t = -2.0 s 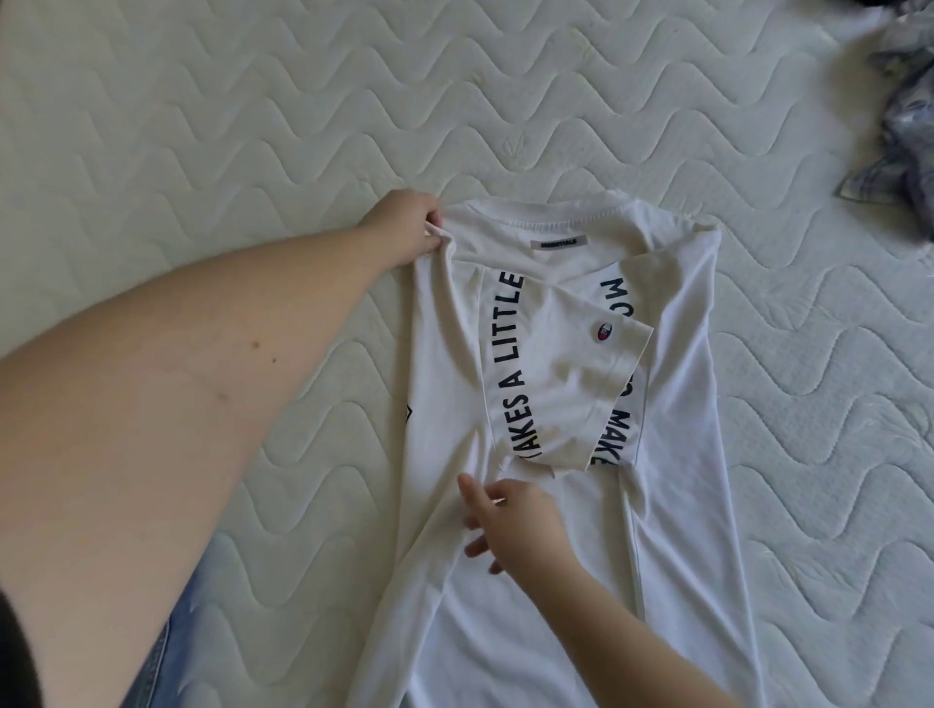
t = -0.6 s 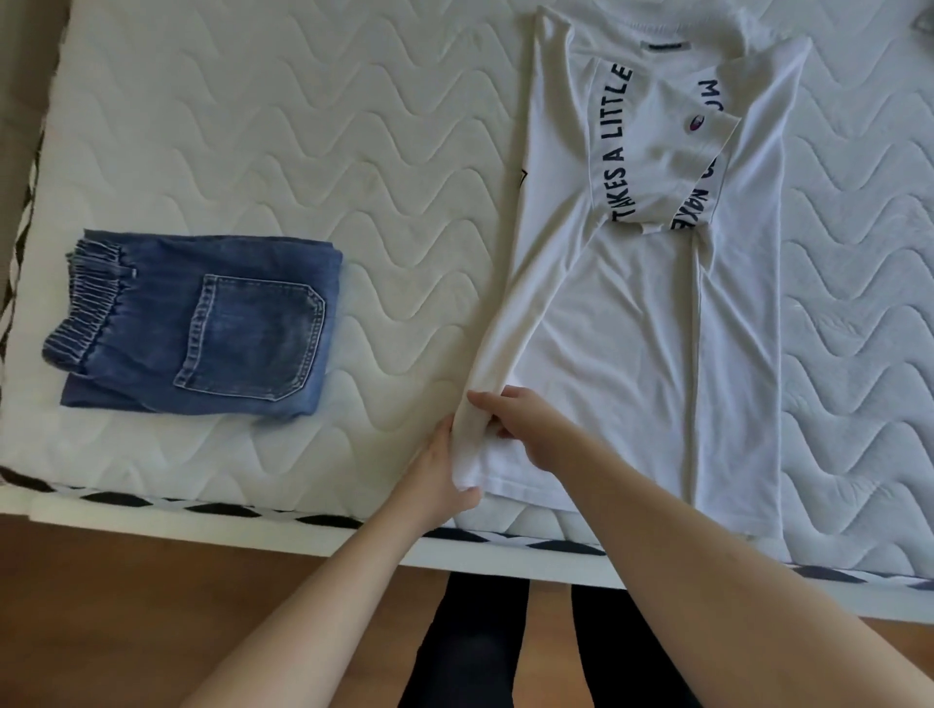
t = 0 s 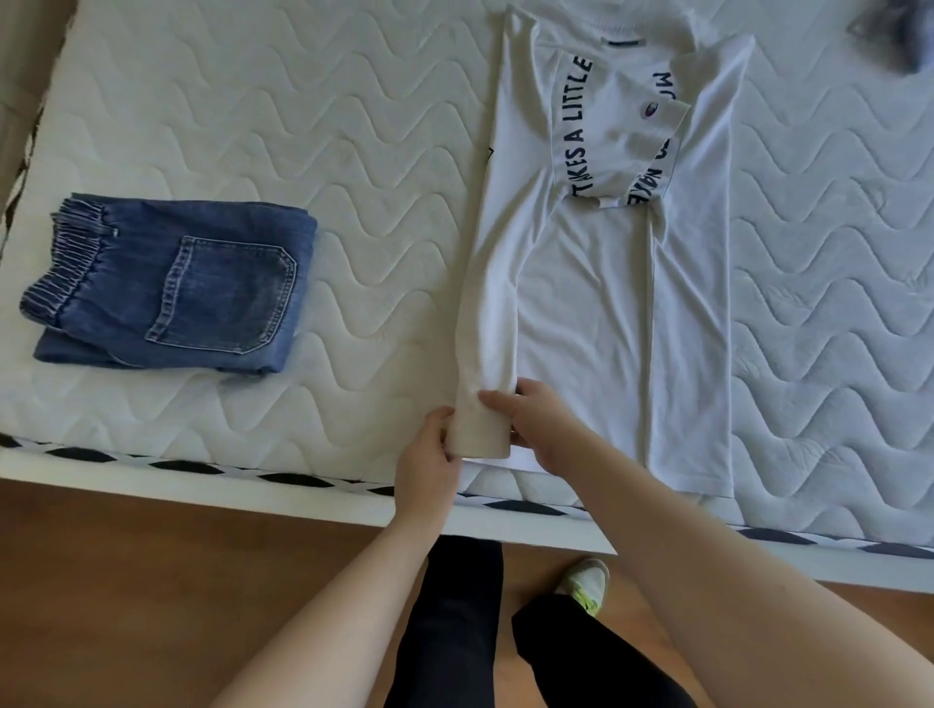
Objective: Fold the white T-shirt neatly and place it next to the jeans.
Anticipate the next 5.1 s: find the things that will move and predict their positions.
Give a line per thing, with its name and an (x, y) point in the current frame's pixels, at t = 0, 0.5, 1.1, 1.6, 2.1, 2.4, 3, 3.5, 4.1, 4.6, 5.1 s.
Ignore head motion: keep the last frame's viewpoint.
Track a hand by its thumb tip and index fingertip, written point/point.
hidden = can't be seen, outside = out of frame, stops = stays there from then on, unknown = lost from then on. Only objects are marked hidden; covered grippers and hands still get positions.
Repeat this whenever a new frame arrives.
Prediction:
left hand: (454, 439)/(457, 408) (450, 449)/(439, 409) (450, 462)/(445, 416) (459, 433)/(445, 426) (449, 416)/(452, 425) (465, 416)/(452, 442) (455, 371)/(446, 380) (487, 251)/(471, 234) (504, 100)/(500, 73) (516, 29)/(508, 29) (496, 34)/(497, 31)
right hand: (479, 393)/(480, 392) (509, 437)/(520, 439) (529, 443)/(541, 453) (554, 430)/(555, 435) (520, 438)/(514, 451) (528, 430)/(539, 450) (532, 326)/(545, 326) (570, 228)/(576, 234) (623, 92)/(624, 89) (563, 67)/(575, 52) (565, 67)/(573, 63)

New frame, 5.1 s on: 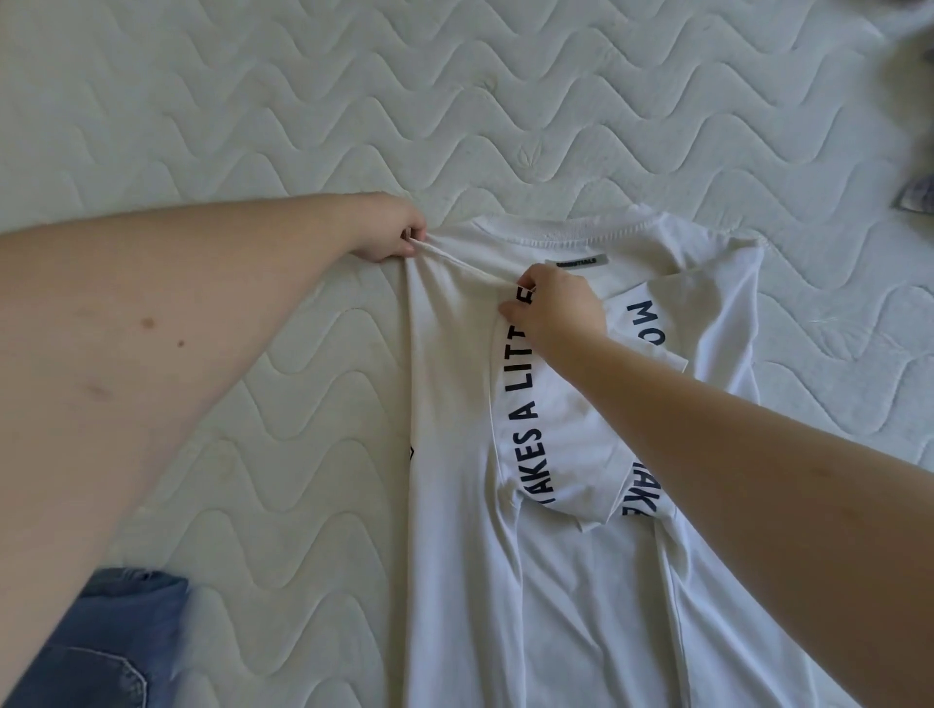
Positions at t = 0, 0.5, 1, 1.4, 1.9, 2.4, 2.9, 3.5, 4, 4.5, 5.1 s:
white T-shirt with black lettering: (591, 533) (586, 533) (583, 535) (573, 529) (574, 525) (572, 521) (577, 528) (587, 554) (597, 566) (589, 580) (586, 599)
left hand: (415, 253)/(418, 244) (400, 266)/(394, 254) (460, 250)/(475, 243) (645, 306)/(632, 280) (669, 274)/(662, 278) (726, 259)/(706, 248) (709, 255)/(702, 232) (707, 477)/(718, 409) (697, 691)/(693, 615) outside outside
right hand: (508, 299)/(519, 285) (516, 297)/(533, 308) (565, 280)/(570, 277) (685, 273)/(697, 266) (746, 222)/(740, 222) (774, 280)/(793, 259) (766, 334)/(782, 358) (746, 446)/(767, 427) (763, 693)/(799, 647) outside outside

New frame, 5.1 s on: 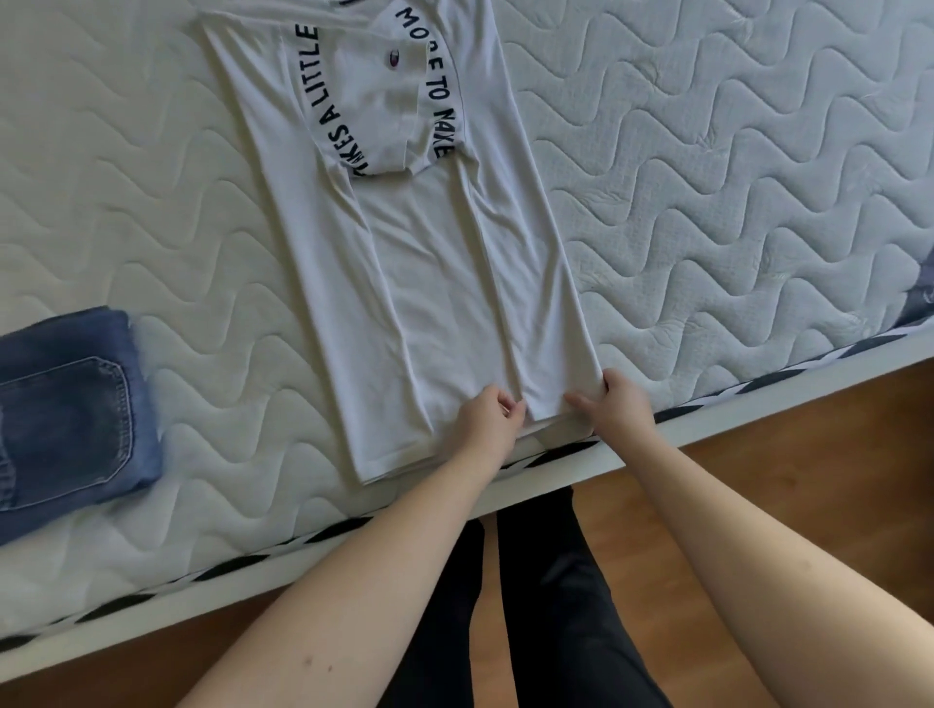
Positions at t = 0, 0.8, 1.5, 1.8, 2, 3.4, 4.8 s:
white T-shirt with black lettering: (409, 212) (423, 224) (419, 222) (432, 251) (452, 288) (440, 373) (441, 262)
left hand: (519, 401)/(513, 410) (364, 477)/(363, 464) (386, 453)/(372, 448) (398, 480)/(374, 473) (408, 526)/(369, 496) (282, 483)/(382, 454) (294, 178)/(288, 177)
right hand: (569, 391)/(587, 391) (586, 401)/(596, 404) (570, 390)/(581, 385) (593, 412)/(610, 402) (637, 438)/(657, 396) (691, 390)/(662, 382) (490, 106)/(492, 107)

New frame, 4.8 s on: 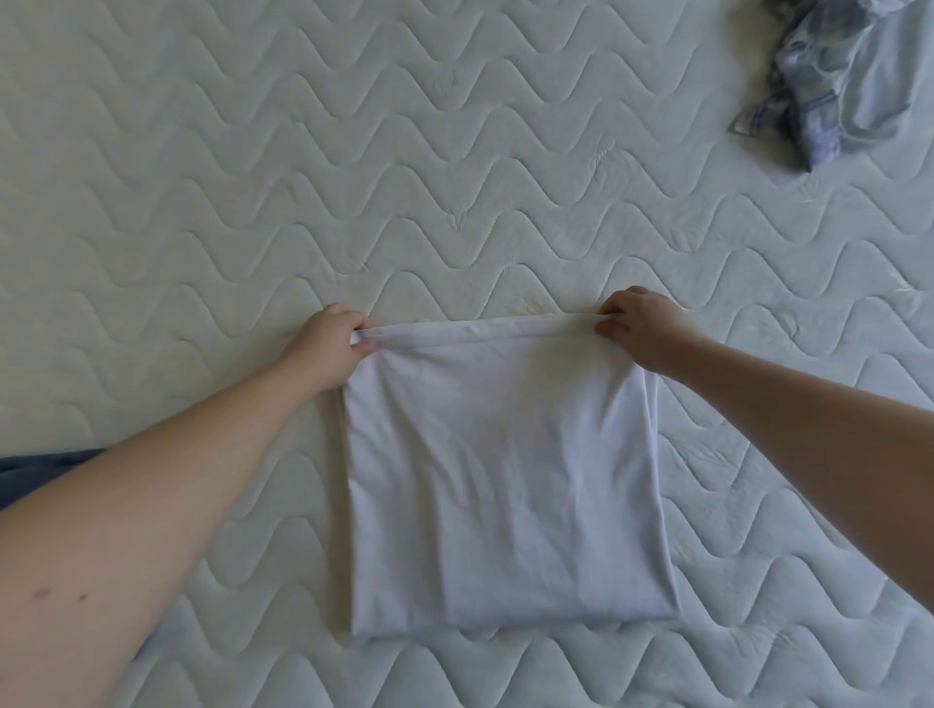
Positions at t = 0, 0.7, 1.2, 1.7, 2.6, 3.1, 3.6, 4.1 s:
white T-shirt with black lettering: (505, 479) (505, 471) (503, 448) (486, 161) (495, 394) (495, 391) (494, 394) (496, 399)
left hand: (371, 346)/(366, 340) (401, 355)/(397, 317) (354, 336)/(353, 321) (298, 303)/(295, 273) (366, 511)/(354, 513) (358, 523)/(339, 512) (340, 511)/(337, 478) (350, 490)/(353, 477)
right hand: (599, 322)/(600, 316) (589, 348)/(597, 324) (668, 332)/(670, 323) (720, 278)/(719, 246) (652, 508)/(658, 500) (666, 509)/(673, 489) (669, 481)/(663, 437) (668, 475)/(642, 457)

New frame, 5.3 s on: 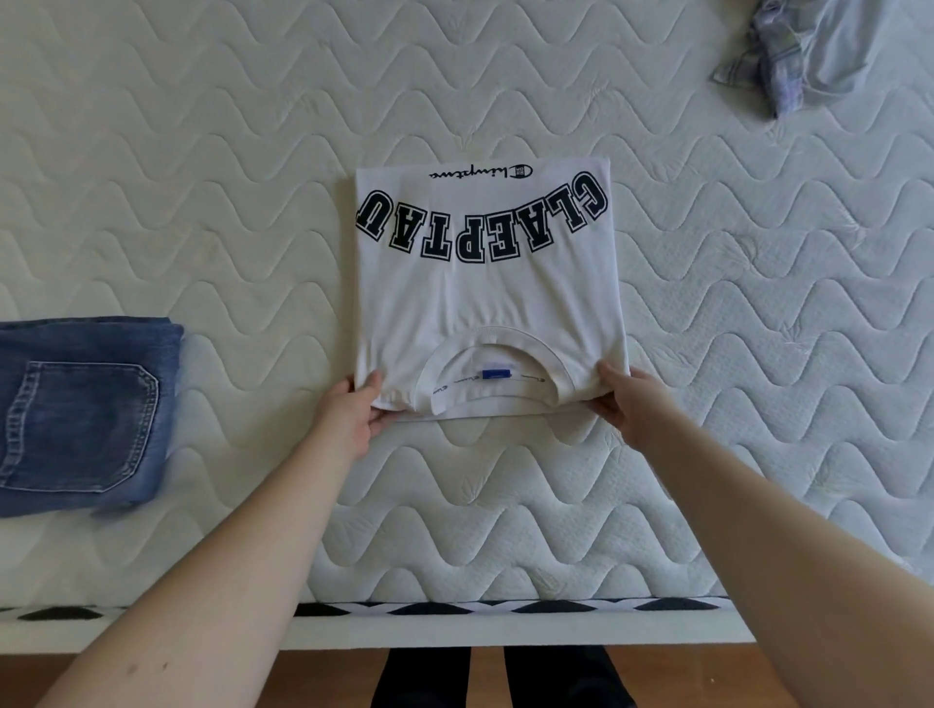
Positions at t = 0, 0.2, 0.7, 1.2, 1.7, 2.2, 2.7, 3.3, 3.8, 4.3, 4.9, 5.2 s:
white T-shirt with black lettering: (489, 288) (490, 287) (490, 290) (491, 300) (469, 386) (399, 533) (362, 564) (199, 272) (191, 59) (279, 215) (268, 201) (268, 201)
left hand: (383, 372)/(381, 373) (383, 375)/(362, 395) (372, 372)/(350, 383) (367, 387)/(371, 388) (268, 445)/(278, 440) (61, 605)/(80, 598) outside outside outside (103, 301)/(106, 300) (53, 330)/(82, 312) (35, 453)/(77, 391)
right hand: (597, 362)/(595, 368) (601, 369)/(613, 396) (600, 358)/(613, 378) (607, 369)/(604, 378) (659, 426)/(641, 427) (672, 634)/(632, 650) (655, 668)/(612, 657) (334, 218)/(309, 239) outside (364, 277)/(369, 269) (361, 364)/(377, 358) (412, 467)/(437, 403)

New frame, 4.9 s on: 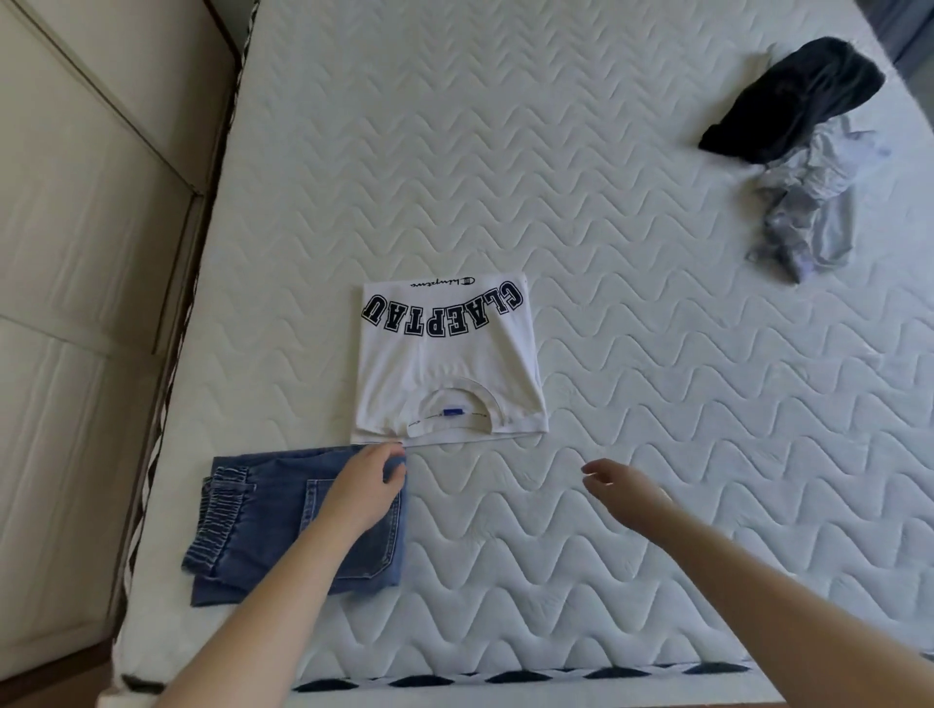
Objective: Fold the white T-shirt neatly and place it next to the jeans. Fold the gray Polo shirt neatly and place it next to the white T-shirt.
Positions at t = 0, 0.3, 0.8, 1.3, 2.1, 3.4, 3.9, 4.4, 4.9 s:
left hand: (401, 463)/(405, 449) (461, 540)/(461, 503) (706, 683)/(683, 589) outside outside outside outside outside outside
right hand: (586, 476)/(585, 470) (679, 540)/(672, 502) outside/(895, 628) outside outside outside outside outside outside

